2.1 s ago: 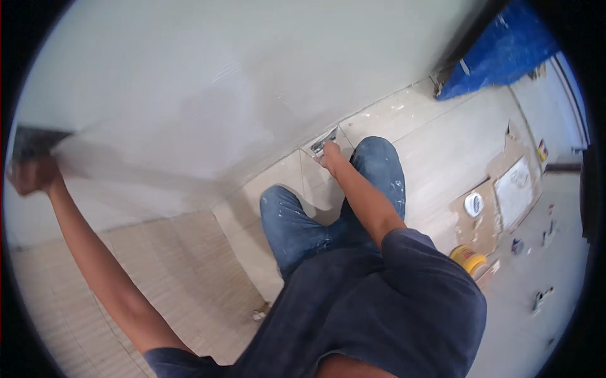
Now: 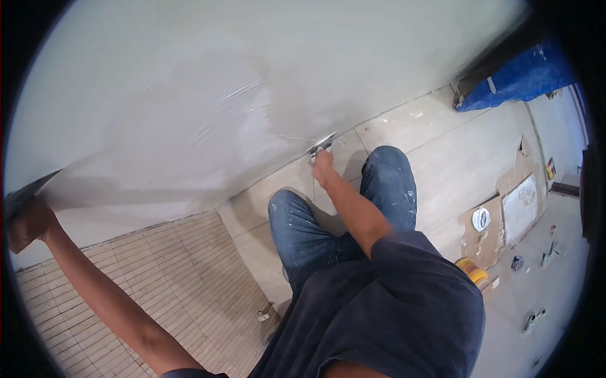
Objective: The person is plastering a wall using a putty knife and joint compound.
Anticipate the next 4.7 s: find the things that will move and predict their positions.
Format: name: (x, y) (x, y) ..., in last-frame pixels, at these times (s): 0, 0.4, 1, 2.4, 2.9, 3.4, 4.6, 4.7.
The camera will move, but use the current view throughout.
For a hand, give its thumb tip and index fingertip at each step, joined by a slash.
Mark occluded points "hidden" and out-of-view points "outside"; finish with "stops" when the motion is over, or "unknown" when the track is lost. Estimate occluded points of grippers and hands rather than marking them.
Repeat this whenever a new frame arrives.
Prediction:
small metal putty knife: (322, 145) (281, 140) (297, 150) (479, 240) (484, 246) (526, 206) (508, 208) (513, 207)
wide metal putty knife: hidden hidden (67, 164) (322, 193) (337, 187) (376, 188) (394, 181) (394, 182)
right hand: (317, 149)/(317, 144) (266, 150)/(282, 139) (311, 159)/(301, 144) (491, 246)/(491, 228) (486, 253)/(490, 247) (525, 212)/(526, 205) (508, 211)/(507, 212) (512, 210)/(511, 213)

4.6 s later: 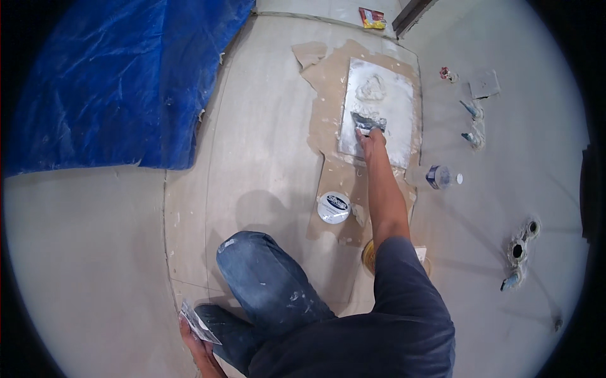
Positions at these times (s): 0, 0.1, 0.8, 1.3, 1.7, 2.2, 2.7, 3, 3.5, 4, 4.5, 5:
small metal putty knife: (368, 124) (373, 116) (403, 113) (382, 99) (390, 87) (389, 88) (385, 81) (395, 98) (387, 87) (399, 112) (395, 109) (388, 115)
wide metal putty knife: (199, 324) (199, 326) (181, 315) (185, 316) (188, 321) (191, 320) (194, 320) (196, 322) (198, 316) stops
pile of white joint compound: (371, 89) (371, 89) (371, 89) (371, 89) (370, 94) (371, 96) (368, 97) (373, 98) (370, 97) (374, 98) stops
left hand: (182, 317)/(188, 307) (180, 319)/(187, 309) (162, 307)/(172, 309) (167, 311)/(171, 303) (168, 312)/(174, 309) (172, 311)/(179, 304) (174, 313)/(179, 302) (175, 316)/(179, 305) (179, 308)/(183, 299) stops
right hand: (370, 129)/(373, 127) (374, 122)/(379, 121) (402, 115)/(406, 115) (386, 101)/(381, 94) (393, 91)/(390, 88) (396, 91)/(387, 86) (392, 85)/(385, 80) (400, 95)/(394, 93) (391, 90)/(386, 85) (408, 118)/(402, 105) (400, 116)/(394, 110) (397, 119)/(391, 112)

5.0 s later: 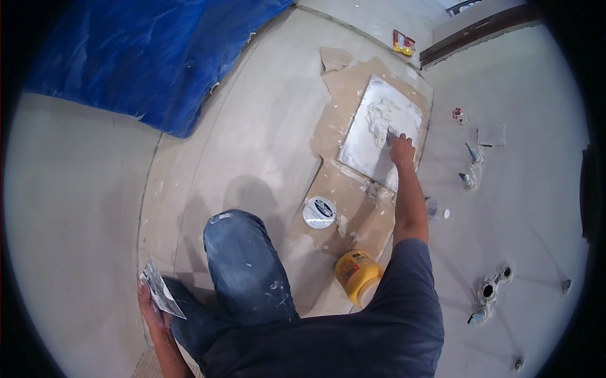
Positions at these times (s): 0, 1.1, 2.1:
small metal putty knife: (392, 138) (385, 144) (192, 230)
wide metal putty knife: (162, 291) (160, 293) (161, 202)
left hand: (143, 280)/(149, 271) (140, 280)/(147, 268) (147, 213)/(146, 199)
right hand: (399, 143)/(396, 136) (393, 144)/(390, 142) (229, 228)/(198, 230)

